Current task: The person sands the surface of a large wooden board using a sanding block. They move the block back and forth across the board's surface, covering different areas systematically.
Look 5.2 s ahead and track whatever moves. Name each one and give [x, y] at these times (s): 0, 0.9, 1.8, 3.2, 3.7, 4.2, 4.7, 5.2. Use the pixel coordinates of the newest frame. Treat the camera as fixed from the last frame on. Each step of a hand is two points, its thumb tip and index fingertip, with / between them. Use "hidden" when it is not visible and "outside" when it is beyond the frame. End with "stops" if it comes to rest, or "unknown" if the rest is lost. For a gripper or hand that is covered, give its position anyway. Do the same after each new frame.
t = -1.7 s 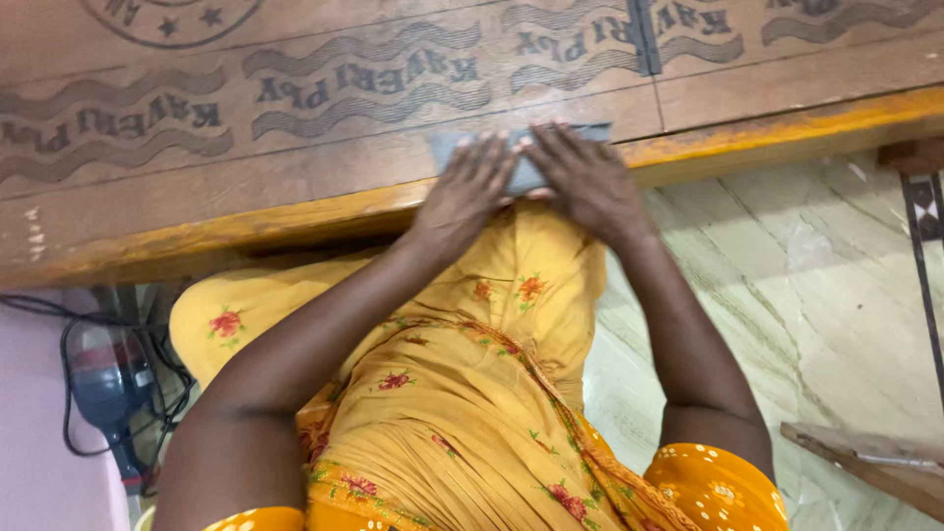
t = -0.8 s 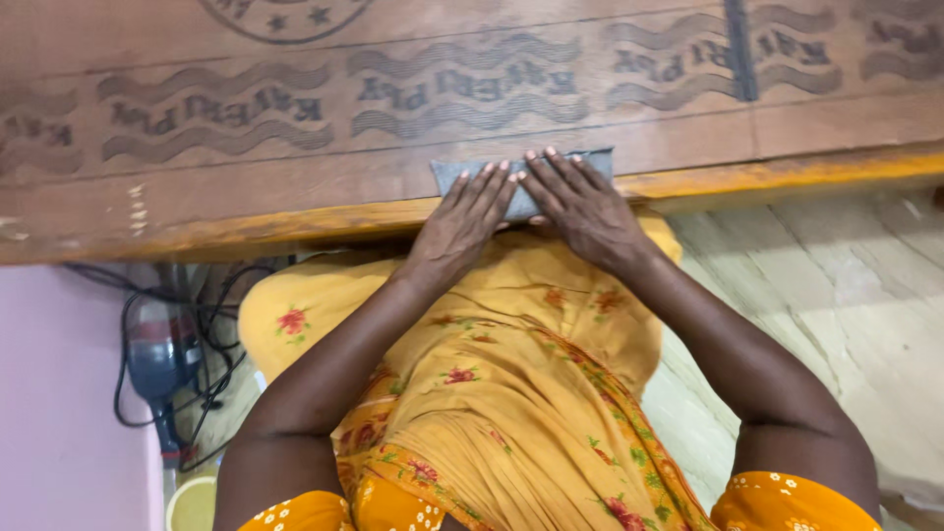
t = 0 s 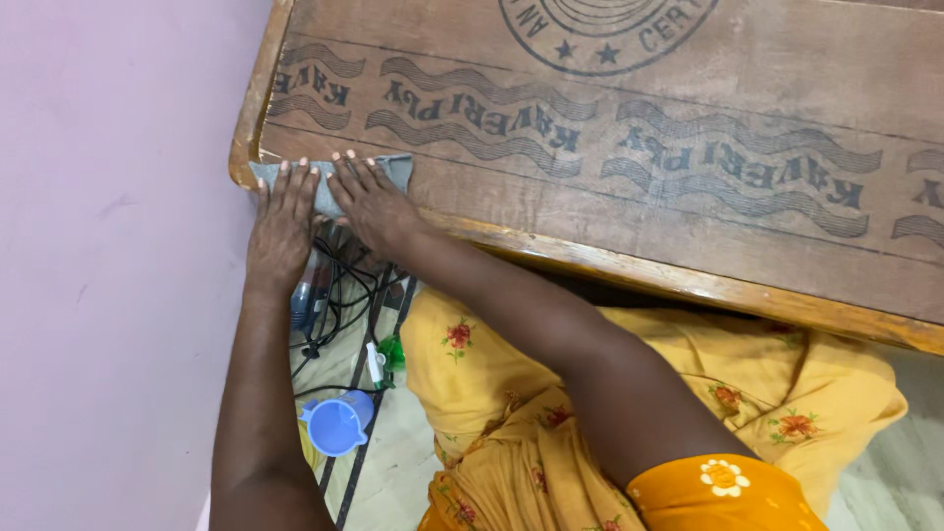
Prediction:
grey rectangular sanding pad: [329, 184] [575, 250] outside hidden outside [717, 252] [749, 185] [842, 43]
left hand: [328, 218]/[318, 171] [542, 278]/[562, 231] [900, 420]/outside [925, 437]/outside outside [703, 322]/[698, 248] [757, 227]/[728, 165] [835, 73]/[829, 7]
right hand: [343, 223]/[336, 175] [580, 294]/[580, 244] outside unknown

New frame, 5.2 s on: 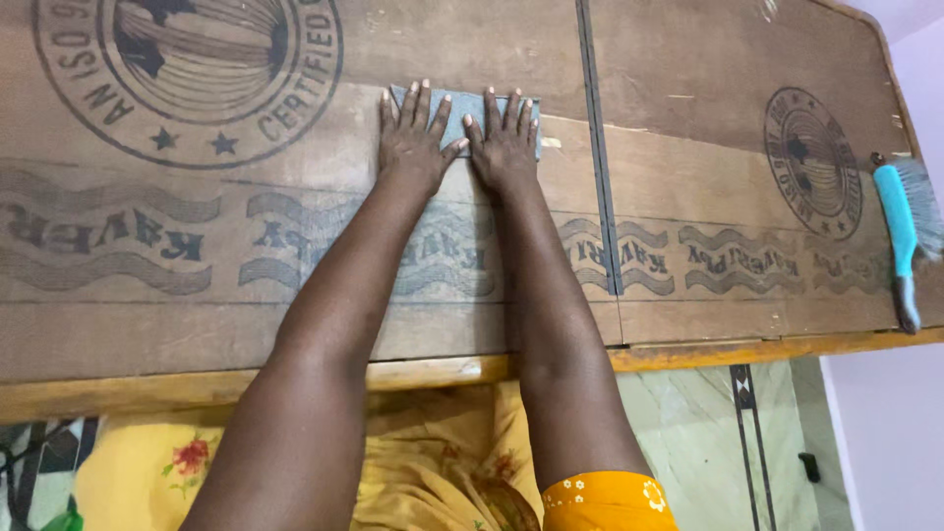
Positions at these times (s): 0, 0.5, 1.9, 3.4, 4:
grey rectangular sanding pad: [463, 122] [466, 124] [381, 200] [342, 14] [321, 212]
left hand: [465, 144]/[447, 96] [462, 138]/[449, 92] [390, 214]/[347, 163] [357, 21]/outside [339, 243]/[283, 177]
right hand: [465, 124]/[492, 91] [469, 124]/[496, 93] [367, 210]/[414, 169] [331, 28]/outside [305, 239]/[350, 176]

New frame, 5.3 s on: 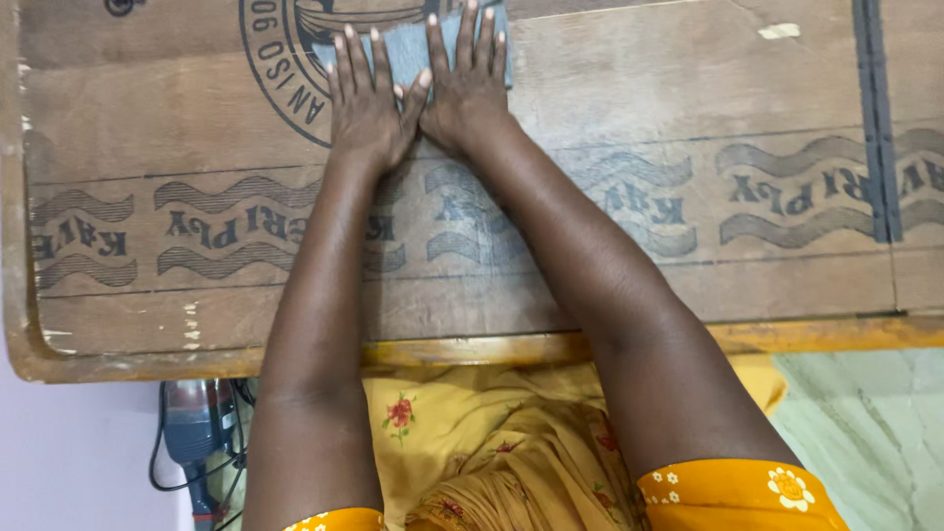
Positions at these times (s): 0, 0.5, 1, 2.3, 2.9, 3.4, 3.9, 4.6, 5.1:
grey rectangular sanding pad: [415, 56] outside outside [606, 247] [723, 115] outside outside [674, 26] [560, 233]

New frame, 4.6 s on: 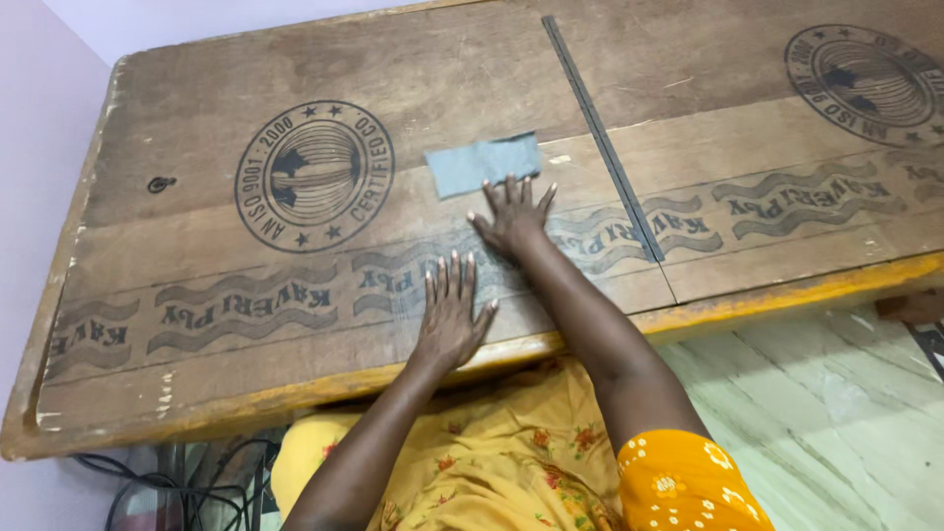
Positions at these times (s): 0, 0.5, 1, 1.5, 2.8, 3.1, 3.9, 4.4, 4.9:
grey rectangular sanding pad: [484, 164] [449, 282] [457, 182] [409, 135] [97, 381] [199, 327] [429, 251] [176, 316] [171, 343]
left hand: [496, 300]/[466, 255] [490, 310]/[483, 272] [494, 199]/[488, 174] [446, 136]/[434, 120] [148, 332]/[112, 337] [257, 292]/[217, 288] [470, 258]/[463, 232] [218, 290]/[191, 283] [222, 301]/[183, 310]
right hand: [471, 218]/[486, 182] [508, 238]/[500, 227] [511, 211]/[513, 186] [514, 213]/[516, 190] [505, 206]/[514, 180] [506, 204]/[510, 177] [555, 185]/[559, 181] [553, 190]/[553, 179] [541, 187]/[546, 171]

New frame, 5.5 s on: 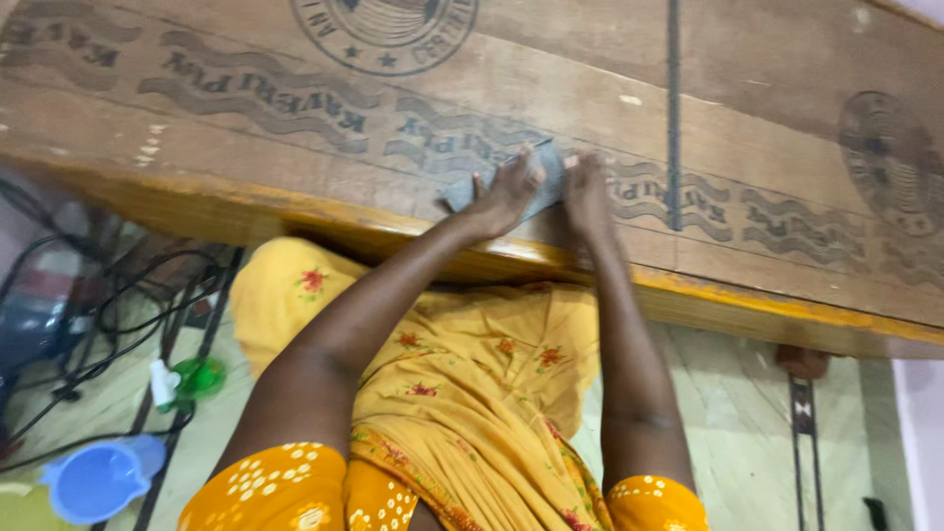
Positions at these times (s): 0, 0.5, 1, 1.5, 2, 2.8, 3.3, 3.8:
grey rectangular sanding pad: [506, 184] [519, 144] [588, 112] [601, 175] [485, 175] [410, 53] [383, 14] hidden
left hand: [543, 181]/[528, 149] [461, 177]/[425, 140] [454, 175]/[426, 138] [458, 165]/[430, 126] [477, 173]/[475, 132] [461, 77]/[453, 49] [443, 8]/outside unknown
right hand: [564, 166]/[575, 164] [509, 128]/[564, 119] [575, 98]/[627, 93] [589, 160]/[645, 154] [486, 178]/[520, 206] [509, 144]/[522, 114] [509, 145]/[520, 115] [503, 139]/[516, 112]

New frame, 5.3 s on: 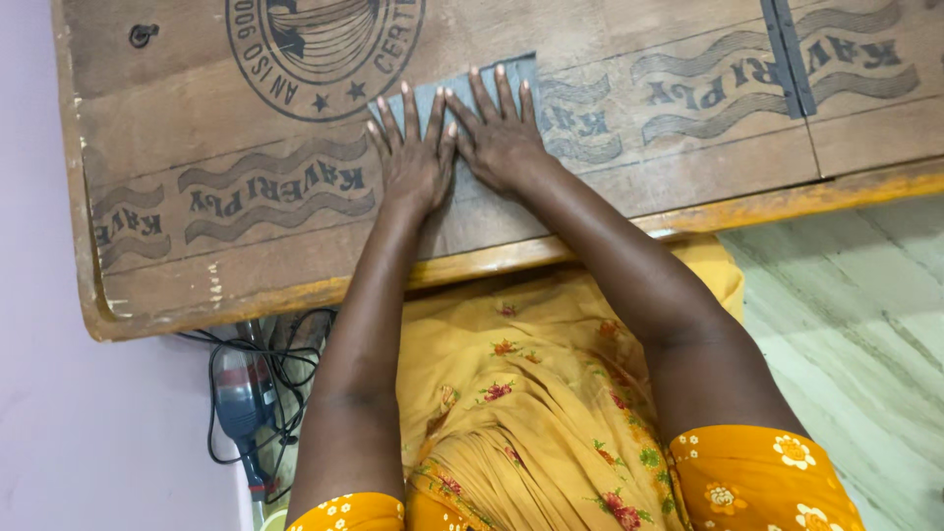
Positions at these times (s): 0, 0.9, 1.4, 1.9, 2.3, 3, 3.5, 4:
grey rectangular sanding pad: [454, 103] outside outside [507, 65] [509, 168] [497, 136] [490, 110] [491, 154]
left hand: [454, 130]/[439, 91] outside outside [504, 88]/[495, 46] [503, 191]/[495, 150] [500, 158]/[486, 118] [499, 139]/[478, 97] [496, 177]/[474, 132]

